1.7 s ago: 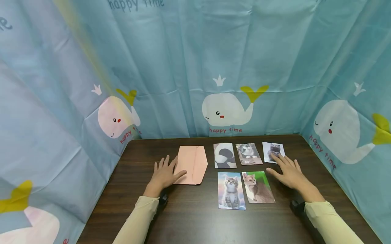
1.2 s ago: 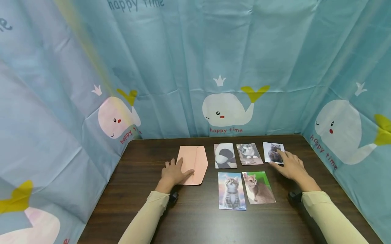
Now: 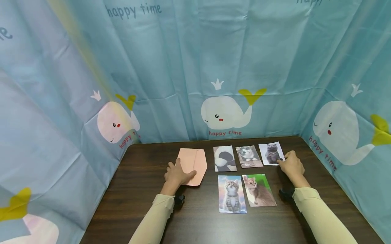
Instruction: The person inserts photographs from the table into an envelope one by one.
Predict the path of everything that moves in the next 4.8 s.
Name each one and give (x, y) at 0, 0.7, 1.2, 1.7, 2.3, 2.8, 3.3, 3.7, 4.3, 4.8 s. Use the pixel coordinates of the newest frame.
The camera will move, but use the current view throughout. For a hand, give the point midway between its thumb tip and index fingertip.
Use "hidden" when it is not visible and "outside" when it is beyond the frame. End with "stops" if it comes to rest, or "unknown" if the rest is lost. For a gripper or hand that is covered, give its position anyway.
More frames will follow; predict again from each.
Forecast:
pink envelope: (192, 166) (194, 164) (197, 163) stops
dark gray cat photo with white background: (272, 153) (265, 146) (242, 148) (223, 153) (210, 153) (206, 152) (204, 153) stops
left hand: (182, 166) (183, 164) (187, 163) stops
right hand: (281, 160) (274, 154) (250, 157) (230, 159) (215, 156) (207, 156) (202, 159) (199, 160) (211, 158) (236, 157)

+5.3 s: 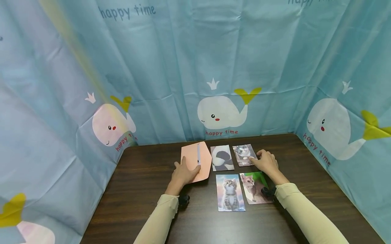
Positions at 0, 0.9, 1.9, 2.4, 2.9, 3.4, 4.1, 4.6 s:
gray and white kitten photo: (245, 155) (245, 154) (246, 148) (235, 147) (225, 148) (216, 150) (209, 152) (208, 151)
right hand: (250, 157) (249, 160) (253, 151) (243, 150) (231, 151) (223, 152) (216, 153) (216, 152)

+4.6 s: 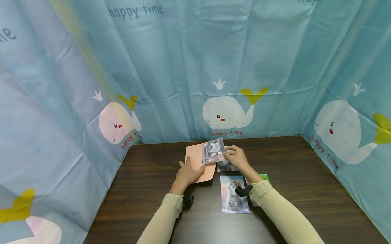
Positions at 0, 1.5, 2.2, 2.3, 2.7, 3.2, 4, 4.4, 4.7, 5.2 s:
gray and white kitten photo: (213, 151) (207, 154) (205, 155) stops
right hand: (220, 153) (207, 157) (204, 158) (204, 158) (202, 160) (206, 159) (229, 159) (232, 162) (230, 163) (229, 165)

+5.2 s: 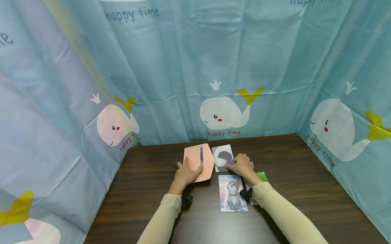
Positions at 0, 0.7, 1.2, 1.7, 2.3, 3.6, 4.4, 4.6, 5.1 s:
black and white animal close-up photo: (224, 157) (222, 158) (222, 145) (213, 153) (210, 153) (207, 154) stops
right hand: (227, 164) (227, 159) (228, 148) (219, 155) (216, 156) (210, 157) (207, 157) (207, 157) (204, 158)

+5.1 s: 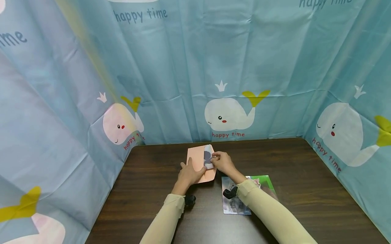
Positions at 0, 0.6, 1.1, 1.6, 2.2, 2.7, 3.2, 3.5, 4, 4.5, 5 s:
tabby cat photo with green background: (263, 185) (263, 185) (263, 185) (263, 185) (263, 185) (263, 185) (263, 185) (263, 185) (263, 193) (261, 194) (260, 180)
right hand: (208, 159) (205, 159) (202, 160) (209, 161) (233, 170) (251, 177) (261, 187) (264, 191) (266, 196) (268, 192) (267, 177)

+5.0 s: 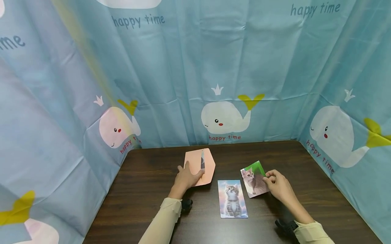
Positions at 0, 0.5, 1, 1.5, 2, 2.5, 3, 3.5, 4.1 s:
tabby cat photo with green background: (255, 179) (241, 166) (224, 160) (213, 158) (210, 159) (207, 159) (206, 159) (204, 160) (202, 159)
right hand: (263, 178) (249, 167) (231, 161) (220, 158) (214, 158) (209, 158) (207, 159) (202, 161) (199, 162)

